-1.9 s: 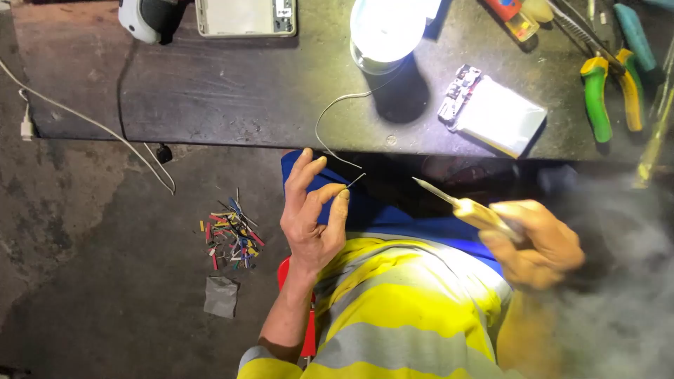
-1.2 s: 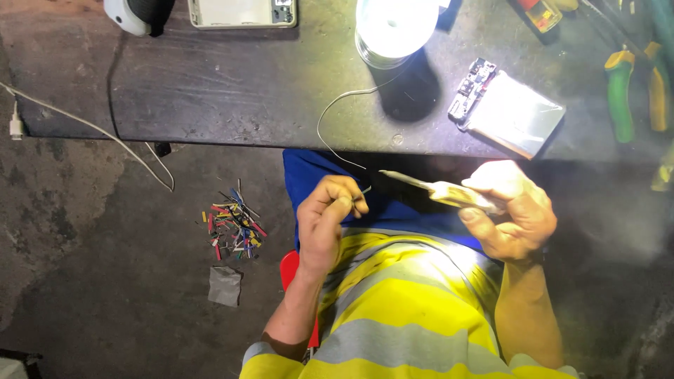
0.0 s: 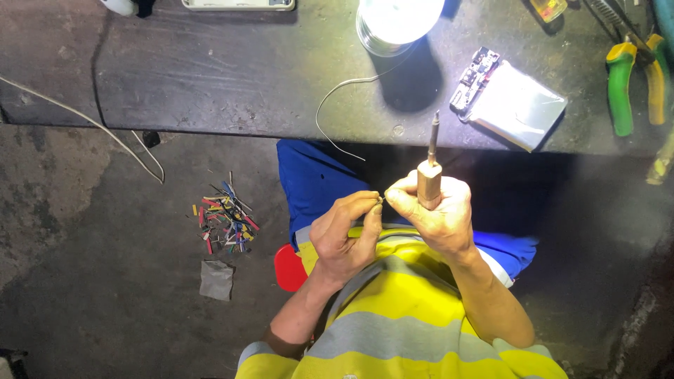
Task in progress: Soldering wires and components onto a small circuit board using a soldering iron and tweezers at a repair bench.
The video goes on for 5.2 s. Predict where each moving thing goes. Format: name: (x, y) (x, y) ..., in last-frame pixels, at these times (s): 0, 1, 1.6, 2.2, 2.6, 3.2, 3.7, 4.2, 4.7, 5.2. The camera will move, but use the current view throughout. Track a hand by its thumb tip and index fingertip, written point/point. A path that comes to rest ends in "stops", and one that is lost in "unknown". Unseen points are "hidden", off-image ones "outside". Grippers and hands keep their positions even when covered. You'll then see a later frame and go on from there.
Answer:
short thin wire piece: (381, 198) (355, 171) stops
left hand: (378, 207)/(376, 207) (346, 179)/(346, 175) stops
right hand: (388, 190)/(387, 195) (437, 188)/(451, 161) (435, 179)/(445, 158) (433, 181)/(442, 156) (433, 184)/(444, 157) (433, 183)/(443, 157) (433, 181)/(445, 157) (436, 185)/(446, 157) (437, 188)/(450, 158) (439, 189)/(453, 157)

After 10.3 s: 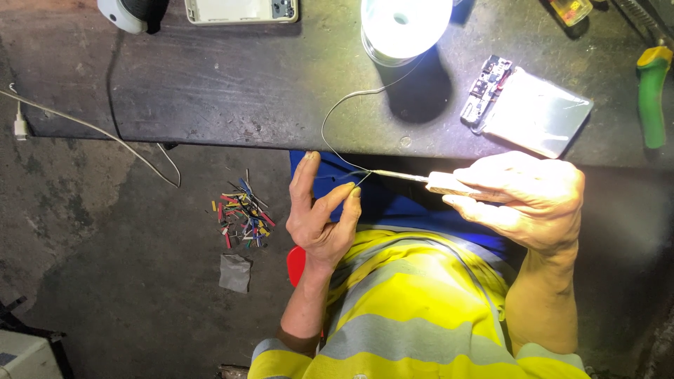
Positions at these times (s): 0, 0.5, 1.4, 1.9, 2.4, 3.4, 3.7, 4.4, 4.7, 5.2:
soldering iron with yellowish handle: (443, 183) (616, 183) outside outside outside outside outside outside outside outside
left hand: (353, 188)/(350, 185) (355, 196)/(353, 194) (494, 86)/(492, 78) (501, 67)/(502, 60) (499, 72)/(498, 56) (497, 73)/(495, 55) (502, 67)/(502, 48) (498, 76)/(496, 55) stops
right hand: (446, 200)/(458, 176) (591, 235)/(648, 179) outside outside outside outside outside outside outside outside

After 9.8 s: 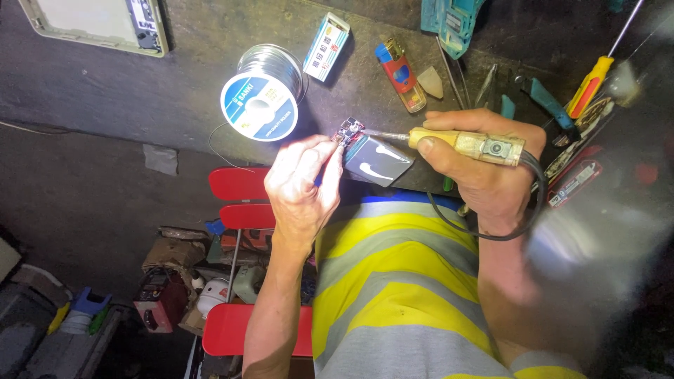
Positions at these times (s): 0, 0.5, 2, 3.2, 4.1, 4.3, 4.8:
soldering iron with yellowish handle: (440, 140) (435, 141) (446, 138) (447, 139) (447, 265) (459, 299) (562, 271)
left hand: (340, 149)/(339, 143) (338, 149)/(341, 144) (340, 148)/(339, 144) (338, 149)/(338, 143) (435, 285)/(431, 254) (442, 308)/(446, 274) (555, 288)/(540, 271)
right hand: (418, 138)/(431, 116) (416, 139)/(429, 114) (425, 137)/(439, 113) (425, 136)/(439, 113) (421, 275)/(421, 261) (422, 293)/(434, 276) (492, 269)/(508, 251)

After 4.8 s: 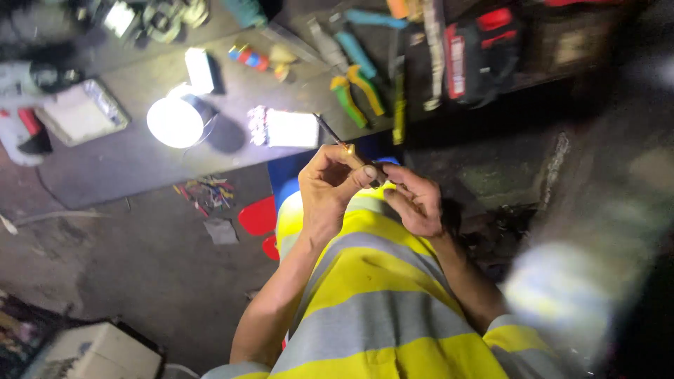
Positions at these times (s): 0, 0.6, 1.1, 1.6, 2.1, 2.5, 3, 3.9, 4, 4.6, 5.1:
soldering iron with yellowish handle: (348, 152) (533, 86) (513, 91) (510, 85) hidden hidden hidden hidden hidden hidden hidden
silver battery with attached circuit board: (284, 128) (284, 128) (284, 128) (284, 128) (249, 142) (257, 138) (270, 137) stops
left hand: (382, 171)/(365, 164) (492, 116)/(462, 102) (485, 127)/(456, 110) (319, 168)/(319, 160) (222, 170)/(200, 149) (232, 180)/(215, 162) (234, 182)/(228, 167) (241, 180)/(236, 169) (241, 179)/(236, 168) (237, 175)/(234, 163) (235, 170)/(234, 161)
right hand: (382, 189)/(382, 168) (486, 113)/(515, 101) (474, 116)/(501, 104) (434, 153)/(436, 151) (236, 163)/(240, 128) (253, 130)/(232, 134) (252, 177)/(256, 176) (252, 176)/(253, 173) (253, 176)/(253, 172) (259, 174)/(262, 167) (261, 168)/(264, 166)

